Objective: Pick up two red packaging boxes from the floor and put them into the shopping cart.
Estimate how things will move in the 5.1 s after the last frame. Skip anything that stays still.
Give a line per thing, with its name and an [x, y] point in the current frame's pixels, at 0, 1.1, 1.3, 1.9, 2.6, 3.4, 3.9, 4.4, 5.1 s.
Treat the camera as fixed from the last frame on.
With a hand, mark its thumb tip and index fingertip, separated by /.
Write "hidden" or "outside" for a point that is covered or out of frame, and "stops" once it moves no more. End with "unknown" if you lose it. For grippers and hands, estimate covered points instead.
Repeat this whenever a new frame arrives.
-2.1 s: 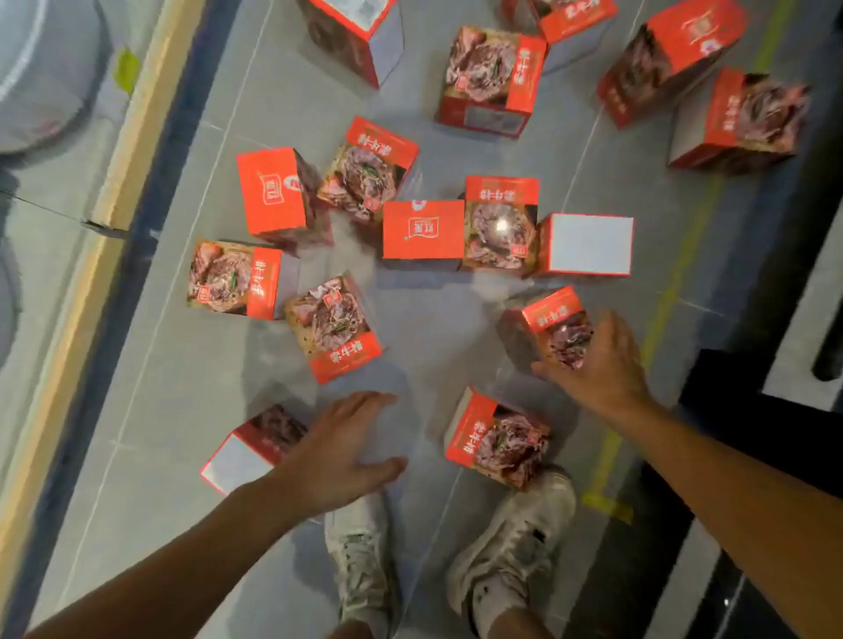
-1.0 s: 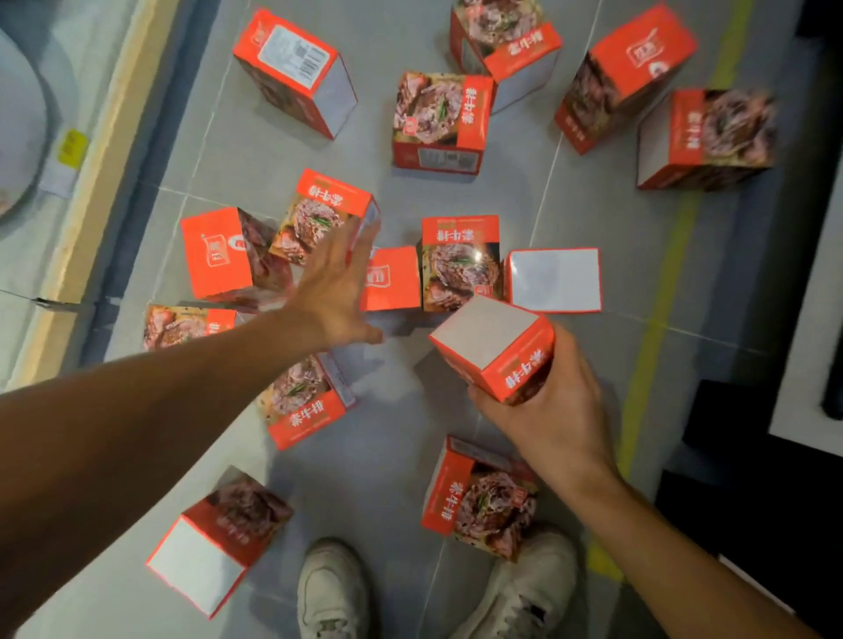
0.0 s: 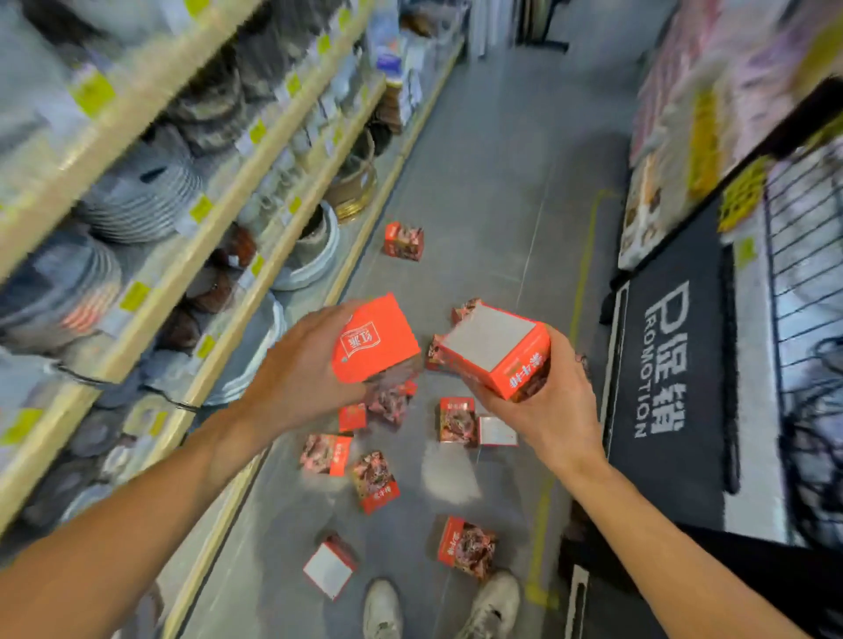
red packaging box: [498, 352] hidden hidden hidden hidden hidden hidden outside outside
red packaging box: [377, 343] hidden hidden hidden hidden hidden hidden hidden outside

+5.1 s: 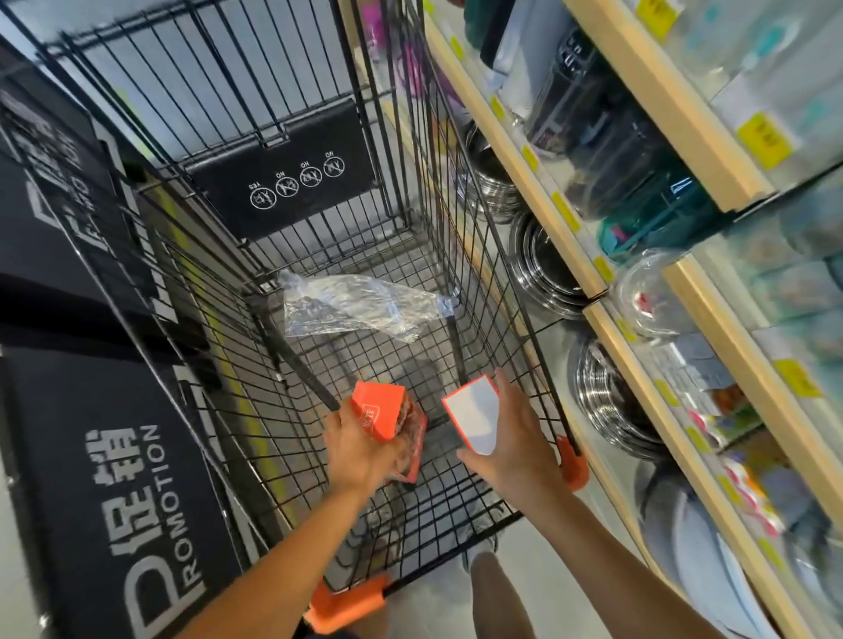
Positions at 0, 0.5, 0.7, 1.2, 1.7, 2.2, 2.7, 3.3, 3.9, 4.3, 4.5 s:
red packaging box: [474, 415] [501, 403] [499, 408] [515, 434] [515, 434] [515, 434] hidden hidden hidden hidden hidden
red packaging box: [389, 424] [459, 441] [461, 453] [461, 453] [461, 453] [461, 453] hidden hidden hidden hidden hidden
left hand: [402, 446]/[360, 404] [461, 448]/[436, 438] [447, 444]/[418, 406] [425, 490]/[388, 263] unknown
right hand: [457, 451]/[502, 367] [468, 444]/[509, 377] [484, 436]/[510, 371] [660, 427]/[657, 293] unknown

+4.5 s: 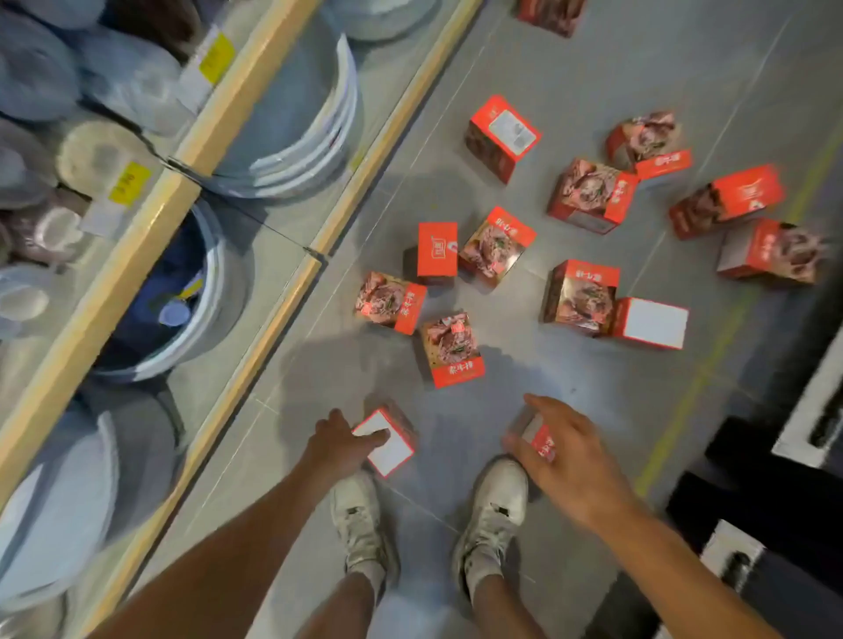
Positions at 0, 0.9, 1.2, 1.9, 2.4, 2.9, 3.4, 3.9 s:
red packaging box: [385, 441] [384, 418] [374, 375] [338, 383] [310, 378] hidden hidden hidden
red packaging box: [452, 348] [452, 348] [452, 348] [449, 376] [468, 372] hidden hidden hidden
left hand: [394, 431]/[337, 417] [400, 427]/[356, 409] [387, 386]/[346, 352] [352, 392]/[309, 363] [323, 404]/[273, 350] unknown
right hand: [508, 438]/[527, 400] [480, 414]/[493, 384] [457, 358]/[486, 336] [427, 367]/[475, 343] [444, 386]/[492, 351] unknown

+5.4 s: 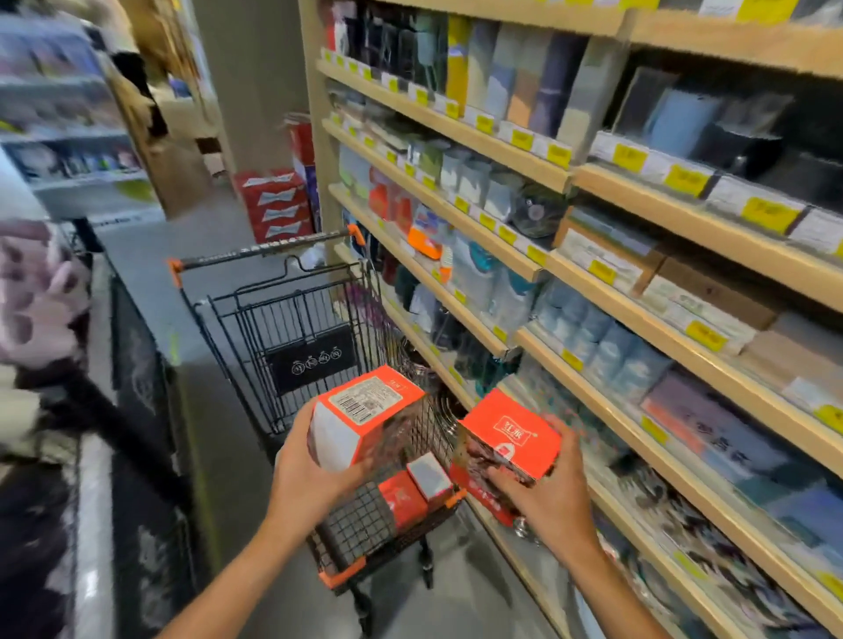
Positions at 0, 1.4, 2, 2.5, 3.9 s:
red packaging box: [366, 420] [305, 427] [310, 439] [359, 436] [386, 474]
red packaging box: [504, 452] [389, 431] [406, 465] hidden [409, 464]
left hand: [383, 462]/[341, 400] [315, 408]/[287, 383] [323, 417]/[294, 396] [347, 398]/[337, 387] [342, 396]/[341, 381]
right hand: [485, 478]/[537, 417] [374, 413]/[392, 389] [380, 450]/[400, 430] [367, 388]/[374, 370] [386, 420]/[392, 403]

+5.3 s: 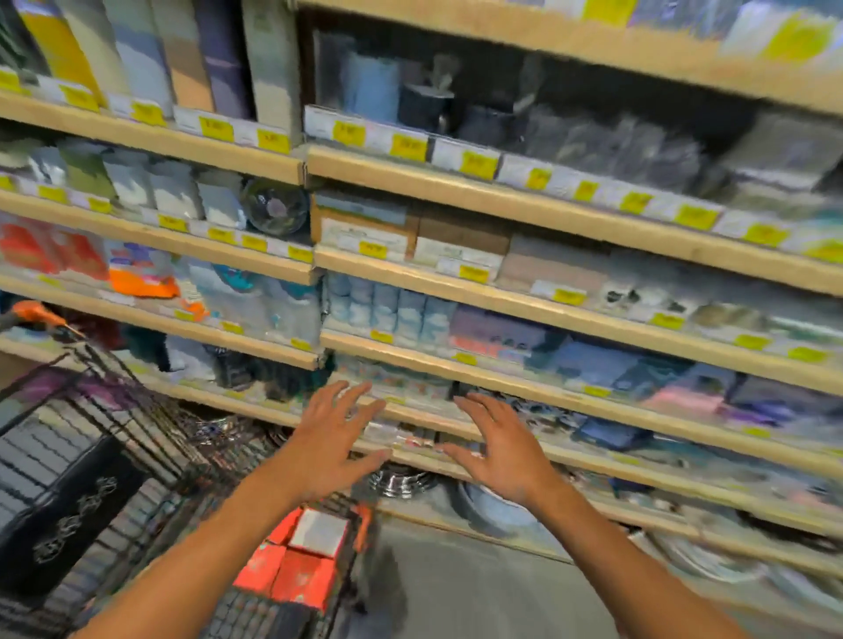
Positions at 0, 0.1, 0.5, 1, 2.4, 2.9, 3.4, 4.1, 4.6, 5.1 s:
left hand: [389, 452]/[380, 414] [433, 458]/[423, 414] [655, 533]/[643, 455] outside outside outside outside outside outside outside/[646, 625]
right hand: [447, 442]/[458, 398] [489, 452]/[498, 406] [700, 553]/[716, 487] outside outside outside outside outside outside outside

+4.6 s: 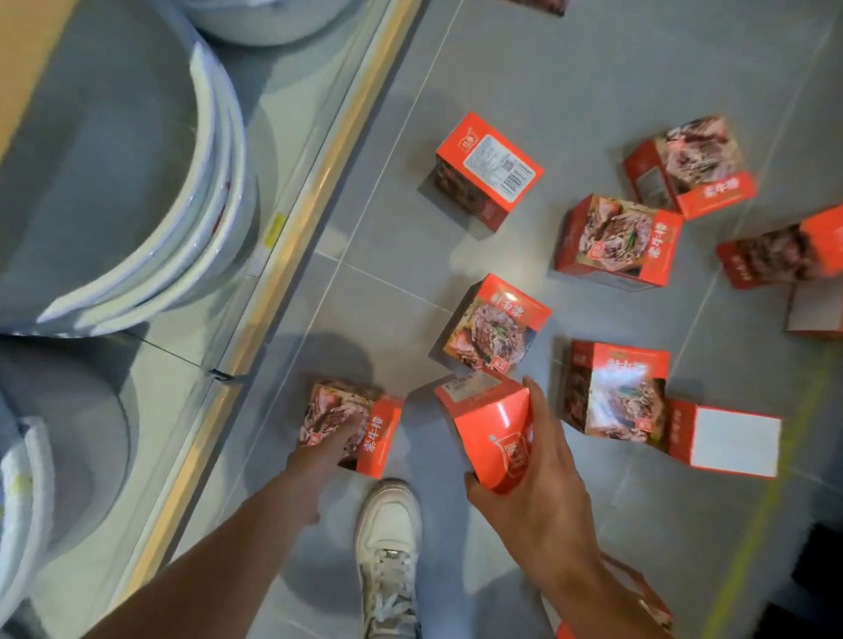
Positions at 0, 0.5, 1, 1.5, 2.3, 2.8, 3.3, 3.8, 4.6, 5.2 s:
red packaging box: [490, 428] [531, 444] hidden hidden hidden hidden hidden hidden hidden hidden
left hand: [364, 417]/[336, 445] [393, 400]/[310, 415] unknown
right hand: [464, 486]/[523, 382] [511, 501]/[565, 403] unknown

